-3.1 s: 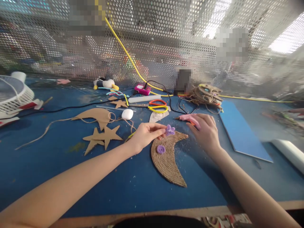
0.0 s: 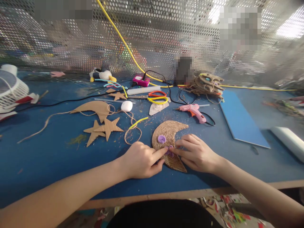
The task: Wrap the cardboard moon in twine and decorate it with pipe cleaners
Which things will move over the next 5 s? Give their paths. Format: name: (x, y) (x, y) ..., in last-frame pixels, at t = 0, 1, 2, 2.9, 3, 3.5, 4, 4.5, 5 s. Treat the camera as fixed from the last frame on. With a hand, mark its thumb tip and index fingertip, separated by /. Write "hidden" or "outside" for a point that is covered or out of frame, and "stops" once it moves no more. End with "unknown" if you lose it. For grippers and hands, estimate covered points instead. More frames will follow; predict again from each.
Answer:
yellow pipe cleaner: (138, 122) (138, 122) hidden (172, 125) (172, 125) (167, 123) (174, 114) (185, 113) (175, 121)
yellow pipe cleaner: (124, 91) (124, 91) (124, 91) (124, 91) (124, 91) (124, 91) (128, 84) (132, 74) (171, 120)
left hand: (162, 160)/(168, 149) (163, 162)/(168, 150) (170, 120)/(171, 119) (168, 126)/(167, 127) (167, 125)/(167, 126) (162, 120)/(163, 123) (126, 89)/(122, 89) (132, 82)/(134, 84) (169, 121)/(172, 123)
right hand: (181, 154)/(171, 151) (182, 149)/(172, 149) (178, 122)/(172, 118) (173, 125)/(173, 128) (172, 126)/(173, 129) (174, 124)/(171, 125) (180, 119)/(179, 119) (185, 117)/(184, 119) (182, 123)/(181, 132)

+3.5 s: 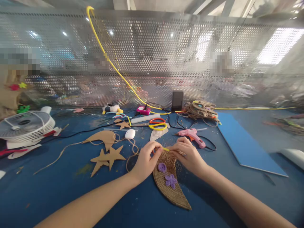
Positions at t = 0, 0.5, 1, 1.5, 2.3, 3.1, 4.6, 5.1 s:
yellow pipe cleaner: (166, 149) (171, 141) (181, 140) (172, 148) (170, 149) (168, 148) (166, 149) (162, 145)
yellow pipe cleaner: (129, 120) (132, 116) (136, 110) (168, 147) (169, 150) (168, 148) (165, 149) (162, 144)
left hand: (161, 147)/(162, 150) (131, 119)/(128, 119) (136, 116)/(138, 116) (166, 148)/(170, 149) (166, 149)/(173, 149) (165, 148)/(165, 152) (159, 141)/(157, 145) (159, 142)/(160, 145)
right hand: (172, 151)/(169, 151) (177, 146)/(176, 145) (182, 144)/(181, 146) (178, 150)/(179, 159) (172, 154)/(171, 155) (170, 153)/(169, 155) (175, 109)/(181, 111) (163, 145)/(161, 139)

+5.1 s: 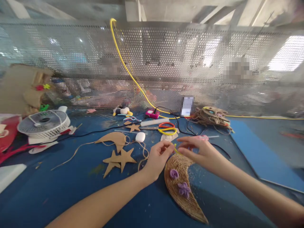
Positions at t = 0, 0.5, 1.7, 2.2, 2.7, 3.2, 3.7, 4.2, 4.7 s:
yellow pipe cleaner: (177, 150) (178, 153) (180, 148) (181, 149) (181, 150) (181, 150) (181, 150) (189, 157) (190, 161)
yellow pipe cleaner: (176, 149) hidden (179, 149) (180, 149) (180, 150) (180, 150) (180, 151) (188, 156) (190, 160)
left hand: (174, 147)/(174, 150) (177, 153)/(177, 158) (172, 146)/(172, 151) (172, 147)/(172, 152) (172, 147)/(172, 151) (172, 147)/(172, 152) (172, 147)/(172, 152) (177, 153)/(178, 155) (187, 161)/(189, 161)
right hand: (179, 150)/(176, 144) (183, 156)/(179, 156) (190, 118)/(188, 113) (192, 112)/(191, 105) (191, 113)/(191, 104) (191, 112)/(190, 104) (190, 115)/(190, 109) (183, 149)/(178, 146) (192, 162)/(189, 161)

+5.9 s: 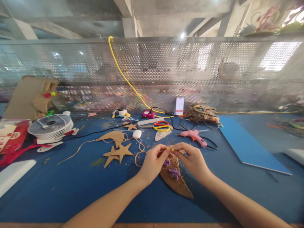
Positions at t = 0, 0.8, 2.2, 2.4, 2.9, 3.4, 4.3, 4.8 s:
yellow pipe cleaner: (171, 149) (174, 149) (172, 156) (173, 155) (173, 143) (176, 166) (174, 163) (172, 155)
yellow pipe cleaner: (170, 149) (173, 149) (171, 156) (172, 155) (173, 144) (176, 166) (174, 163) (171, 154)
left hand: (171, 149)/(171, 153) (166, 156)/(167, 156) (166, 159)/(170, 158) (168, 155)/(168, 155) (168, 153)/(167, 154) (173, 163)/(168, 168) (164, 162)/(172, 164) (169, 153)/(169, 155)
right hand: (173, 151)/(171, 153) (170, 157)/(169, 156) (171, 160)/(169, 158) (173, 155)/(171, 155) (170, 159)/(172, 153) (176, 162)/(170, 165) (177, 166)/(182, 173) (175, 157)/(173, 158)

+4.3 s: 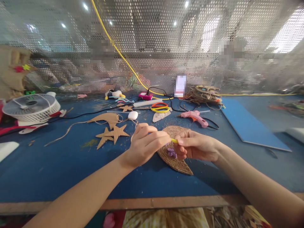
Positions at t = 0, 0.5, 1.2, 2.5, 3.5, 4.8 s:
yellow pipe cleaner: (174, 141) (171, 133) (173, 136) (167, 130) (171, 140) (165, 138)
yellow pipe cleaner: (174, 141) (170, 132) (173, 136) (167, 130) (171, 140) (165, 138)
left hand: (162, 140)/(172, 141) (167, 131)/(167, 133) (166, 136)/(169, 138) (164, 129)/(163, 131) (176, 145)/(174, 149) (171, 133)/(171, 134)
right hand: (178, 142)/(183, 150) (174, 135)/(172, 136) (175, 134)/(173, 138) (172, 134)/(171, 133) (179, 133)/(176, 134) (176, 134)/(173, 134)

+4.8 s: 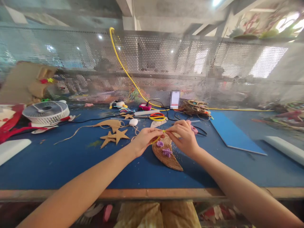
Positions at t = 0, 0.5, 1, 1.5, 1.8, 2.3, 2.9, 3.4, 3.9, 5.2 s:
yellow pipe cleaner: (159, 136) (162, 132) (164, 129) (160, 138) (159, 140) (158, 139) (164, 134) (165, 133) (164, 134) (165, 129)
yellow pipe cleaner: (159, 136) (162, 132) (164, 129) (160, 138) (159, 140) (158, 139) (164, 134) (165, 133) (164, 134) (164, 129)
left hand: (164, 132)/(164, 134) (166, 133)/(164, 134) (165, 132)/(164, 133) (165, 133)/(164, 133) (165, 136)/(163, 136) (166, 133)/(163, 135) (167, 137)/(166, 138) (171, 137)/(167, 138) (166, 130)/(164, 134) (166, 131)/(164, 132)

